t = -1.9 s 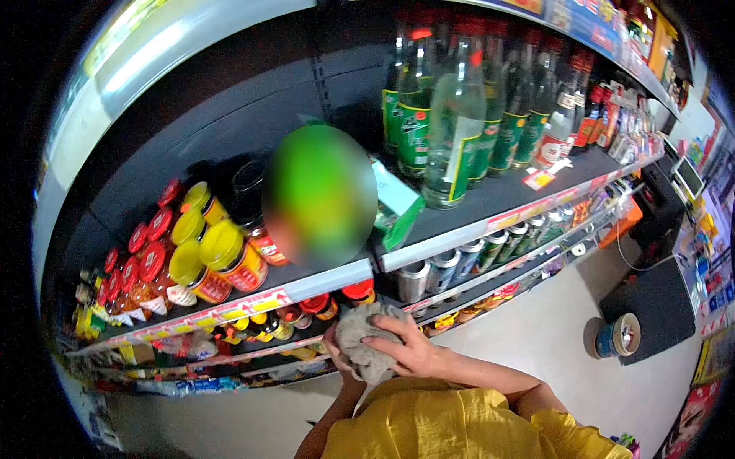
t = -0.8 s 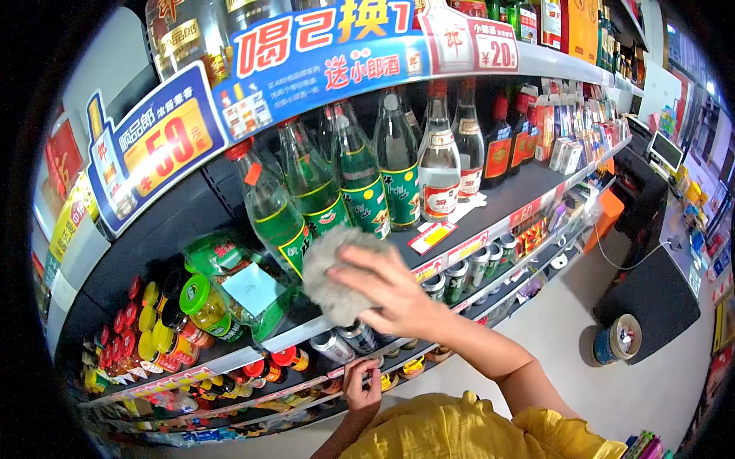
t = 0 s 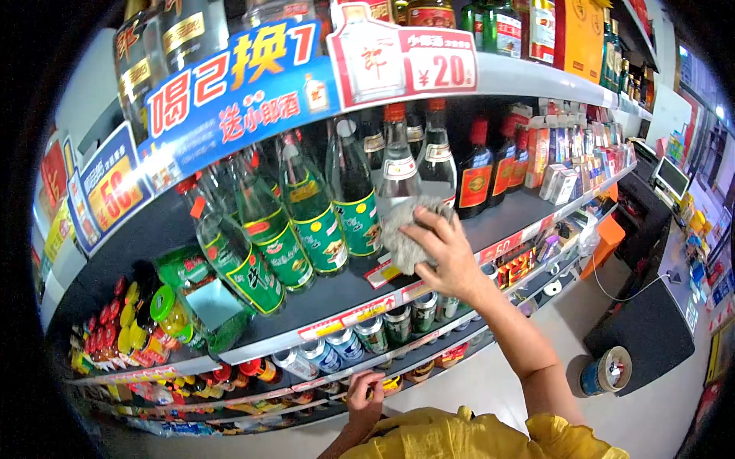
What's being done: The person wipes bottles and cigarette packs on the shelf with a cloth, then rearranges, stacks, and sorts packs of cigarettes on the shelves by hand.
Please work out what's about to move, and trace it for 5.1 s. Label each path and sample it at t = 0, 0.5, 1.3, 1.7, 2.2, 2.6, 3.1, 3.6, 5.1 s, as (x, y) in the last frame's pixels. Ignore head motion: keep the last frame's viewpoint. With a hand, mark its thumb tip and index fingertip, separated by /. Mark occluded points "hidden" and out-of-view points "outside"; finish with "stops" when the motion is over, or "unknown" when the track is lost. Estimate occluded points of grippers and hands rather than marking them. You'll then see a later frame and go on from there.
grey cleaning cloth: (411, 233) (498, 155) (544, 197) (566, 171) (572, 172) (561, 132) (559, 143) (635, 164) (618, 203)
left hand: (381, 382)/(380, 376) (389, 375)/(390, 367) (525, 264)/(528, 257) (563, 201)/(554, 165) (562, 197)/(545, 165) (561, 196)/(545, 169) (565, 199)/(545, 165) (553, 131)/(554, 113) (533, 124)/(517, 97)
right hand: (420, 262)/(407, 227) (500, 184)/(506, 141) (550, 215)/(548, 188) (573, 180)/(570, 157) (577, 178)/(574, 159) (567, 141)/(565, 120) (569, 147)/(562, 130) (640, 165)/(645, 154) (624, 201)/(622, 190)

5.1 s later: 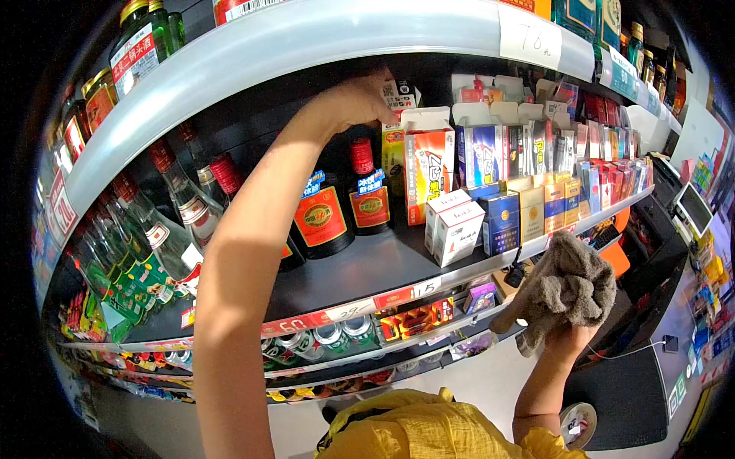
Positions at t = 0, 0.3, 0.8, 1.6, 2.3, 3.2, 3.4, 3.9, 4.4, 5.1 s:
grey cleaning cloth: (565, 289) (564, 290) (561, 295) (554, 296) (552, 296) (549, 297) (552, 300) (551, 298) (547, 295) (506, 213)
tall yellow-green carton with red top: (394, 140) (394, 140) (385, 134) (390, 140) (382, 140) (386, 153) (384, 155) (380, 102) stops
left hand: (403, 124)/(394, 79) (406, 119)/(388, 82) (378, 87)/(384, 71) (386, 91)/(373, 79) (365, 86)/(368, 81) (415, 105)/(411, 88) (420, 124)/(417, 116) (440, 121)/(432, 114) (446, 116)/(437, 114) (441, 134)/(439, 120)
right hand: (575, 294)/(587, 261) (574, 302)/(588, 263) (569, 308)/(584, 268) (562, 307)/(575, 270) (562, 307)/(571, 270) (559, 309)/(567, 273) (562, 309)/(571, 272) (556, 308)/(565, 271) (558, 303)/(559, 270) (517, 169)/(512, 126)

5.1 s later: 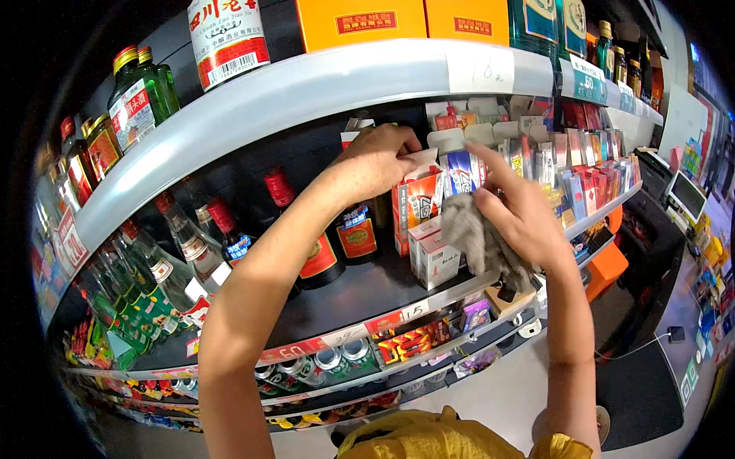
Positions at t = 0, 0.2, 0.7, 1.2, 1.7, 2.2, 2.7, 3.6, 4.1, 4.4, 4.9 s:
grey cleaning cloth: (477, 235) (468, 225) (465, 224) (464, 223) (465, 226) (461, 219) (462, 222) (521, 323) (466, 310) (455, 304) (454, 304)
tall yellow-green carton with red top: (356, 138) (361, 150) (372, 176) (358, 178) (371, 176) (396, 170) (386, 162) (388, 159) (397, 161) stops
orange and white pen box with open flap: (419, 204) (413, 200) (408, 207) (406, 215) (411, 213) (408, 210) (405, 207) (420, 215) stops
left hand: (414, 165)/(412, 151) (415, 155)/(412, 151) (380, 138)/(375, 107) (377, 112)/(375, 89) (372, 111)/(374, 102) (395, 118)/(390, 103) (399, 109)/(385, 92) (397, 108)/(370, 82) (406, 108)/(378, 87) (398, 110)/(378, 89) (402, 136)/(383, 104)
right hand: (483, 193)/(477, 151) (452, 180)/(442, 148) (453, 185)/(443, 158) (458, 185)/(445, 160) (459, 188)/(447, 160) (451, 184)/(439, 152) (448, 182)/(429, 138) (524, 292)/(505, 274) (466, 275)/(458, 234) (453, 270)/(447, 237) (456, 271)/(449, 237)

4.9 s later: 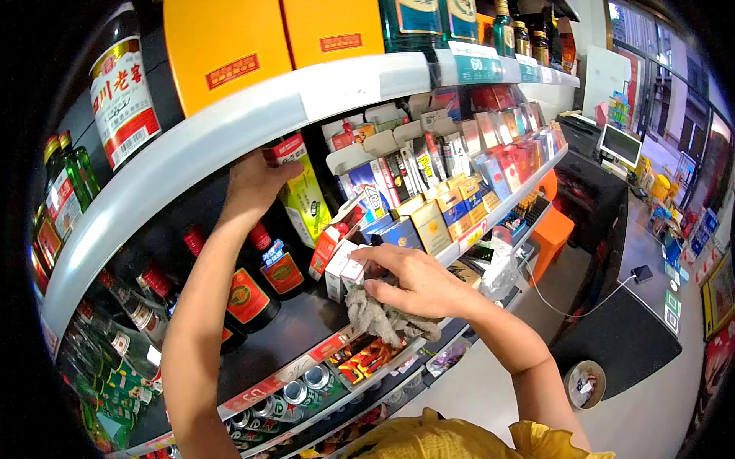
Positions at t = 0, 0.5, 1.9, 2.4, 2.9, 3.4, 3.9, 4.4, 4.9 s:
grey cleaning cloth: (381, 317) (384, 316) (382, 318) (423, 314) (472, 307) (490, 276) (482, 284) (465, 326) (459, 330)
tall yellow-green carton with red top: (302, 193) (302, 192) (298, 170) stops
orange and white pen box with open flap: (334, 239) (334, 239) (341, 223) (311, 229) (326, 221) (330, 210) stops
left hand: (298, 167)/(276, 139) (301, 171)/(283, 139) (336, 223)/(333, 201) (296, 200)/(297, 182) (306, 187)/(298, 176) (280, 207)/(263, 190) (459, 283)/(445, 274) (450, 326)/(439, 315) (464, 330)/(433, 317)
right hand: (373, 285)/(361, 254) (374, 286)/(364, 256) (375, 290)/(363, 249) (401, 293)/(380, 238) (455, 290)/(424, 266) (482, 262)/(461, 253) (509, 283)/(488, 261) (503, 134)/(497, 122) (480, 127)/(472, 116)

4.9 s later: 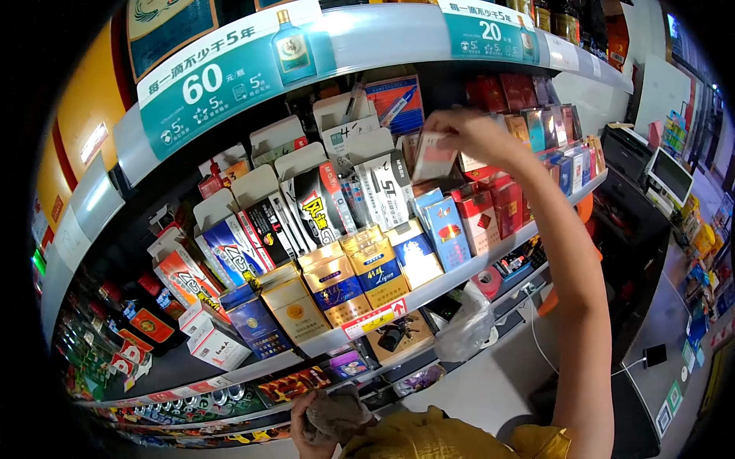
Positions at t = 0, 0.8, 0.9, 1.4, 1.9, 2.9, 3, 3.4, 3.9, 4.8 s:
cream and red cigarette pack: (434, 156) (489, 104) (492, 102) (487, 132) (477, 144) (429, 158) (430, 158) (432, 158) (427, 158) hidden
left hand: (343, 417)/(309, 393) (331, 409)/(312, 383) (330, 411)/(315, 385) (335, 409)/(316, 381) (331, 409)/(313, 381) (321, 422)/(306, 395) (321, 422)/(307, 396) (335, 415)/(307, 393) (340, 421)/(313, 396) (335, 424)/(308, 395)
right hand: (441, 142)/(429, 124) (503, 92)/(492, 80) (506, 89)/(497, 78) (497, 119)/(486, 106) (478, 131)/(464, 119) (428, 151)/(416, 134) (431, 152)/(416, 136) (432, 146)/(416, 128) (432, 147)/(413, 127) (391, 175)/(368, 158)

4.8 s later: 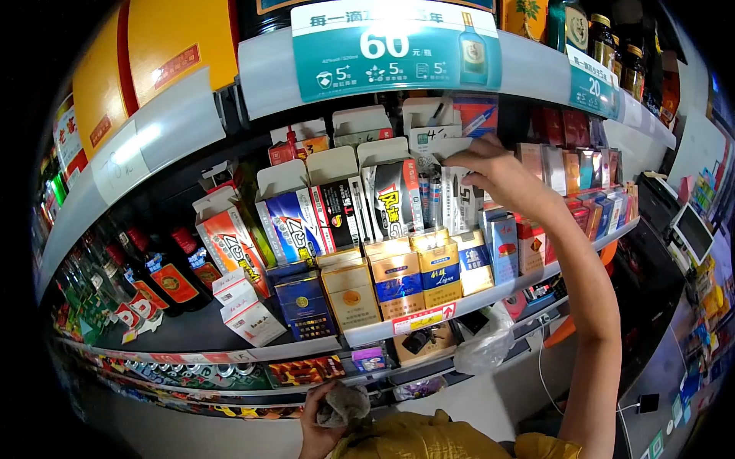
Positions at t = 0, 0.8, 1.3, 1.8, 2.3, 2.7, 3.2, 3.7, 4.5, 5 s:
grey cleaning cloth: (343, 405) (344, 406) (352, 403) (352, 402) (350, 401) (360, 398) (354, 407) (375, 401) (426, 383) (429, 384)
cream and red cigarette pack: (529, 162) (529, 162) (529, 162) (529, 162) (529, 162) (529, 162) (529, 162) (529, 162) (529, 162) (544, 150)
left hand: (354, 416)/(332, 383) (352, 414)/(330, 384) (359, 409)/(341, 380) (357, 405)/(339, 379) (323, 389)/(335, 381) (332, 389)/(343, 380) (349, 414)/(342, 389) (362, 399)/(365, 387) (433, 390)/(413, 372) (435, 383)/(414, 366)
right hand: (469, 185)/(451, 165) (524, 148)/(517, 134) (530, 185)/(528, 186) (531, 187)/(530, 188) (590, 189)/(588, 186) (578, 197)/(572, 192) (557, 177)/(548, 168) (519, 127)/(518, 113) (533, 146)/(525, 138) (542, 144)/(533, 133)

